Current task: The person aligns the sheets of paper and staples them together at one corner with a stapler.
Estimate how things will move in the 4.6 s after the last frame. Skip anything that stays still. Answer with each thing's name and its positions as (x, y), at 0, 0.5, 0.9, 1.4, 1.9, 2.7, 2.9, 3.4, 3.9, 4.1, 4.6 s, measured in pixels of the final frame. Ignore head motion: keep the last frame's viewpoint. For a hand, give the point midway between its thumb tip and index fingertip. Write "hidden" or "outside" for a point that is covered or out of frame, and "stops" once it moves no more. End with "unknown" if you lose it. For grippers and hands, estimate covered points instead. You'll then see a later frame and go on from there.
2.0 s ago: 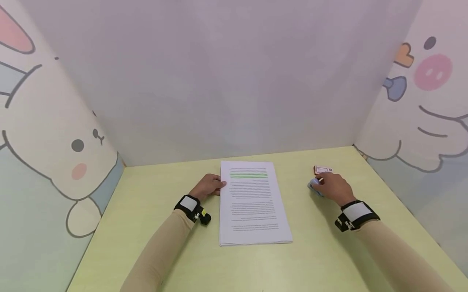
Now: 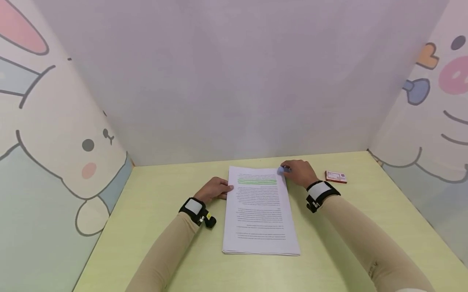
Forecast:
small light blue stapler: (284, 171) (283, 172) (282, 171) (281, 172) (280, 172) (282, 171) (282, 171) (283, 171) (300, 166) (311, 167) (331, 180)
right hand: (285, 169) (284, 170) (284, 170) (284, 170) (286, 172) (285, 174) (287, 174) (287, 172) (303, 165) (313, 167) (332, 181)

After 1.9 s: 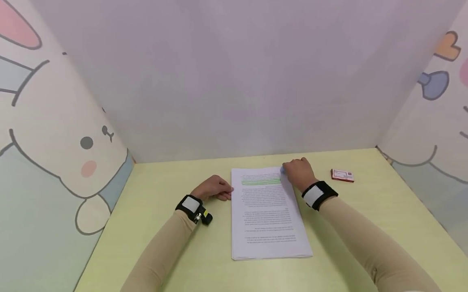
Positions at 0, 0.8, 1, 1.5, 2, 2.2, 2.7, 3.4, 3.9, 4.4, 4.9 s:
small light blue stapler: (284, 170) (285, 170) (286, 170) (287, 169) (305, 165) (316, 166) (337, 180) (342, 193) (342, 194) (344, 197) (345, 199)
right hand: (290, 170) (289, 173) (291, 172) (291, 170) (308, 164) (318, 166) (338, 181) (345, 193) (345, 195) (324, 185) (298, 181)

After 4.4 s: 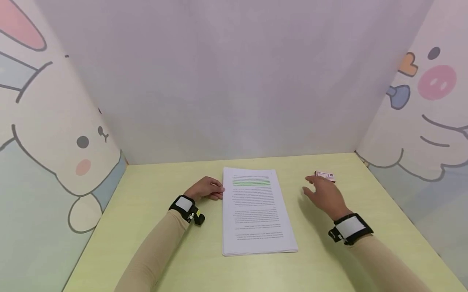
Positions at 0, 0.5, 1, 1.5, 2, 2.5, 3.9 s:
stack of printed paper: (255, 208) (255, 208) (252, 204) (246, 201) (241, 207) (249, 213) (252, 217)
left hand: (227, 190) (227, 189) (224, 187) (218, 182) (212, 186) (219, 194) unknown
right hand: (308, 184) (285, 181) (276, 183) (270, 176) (265, 181) (272, 188) unknown

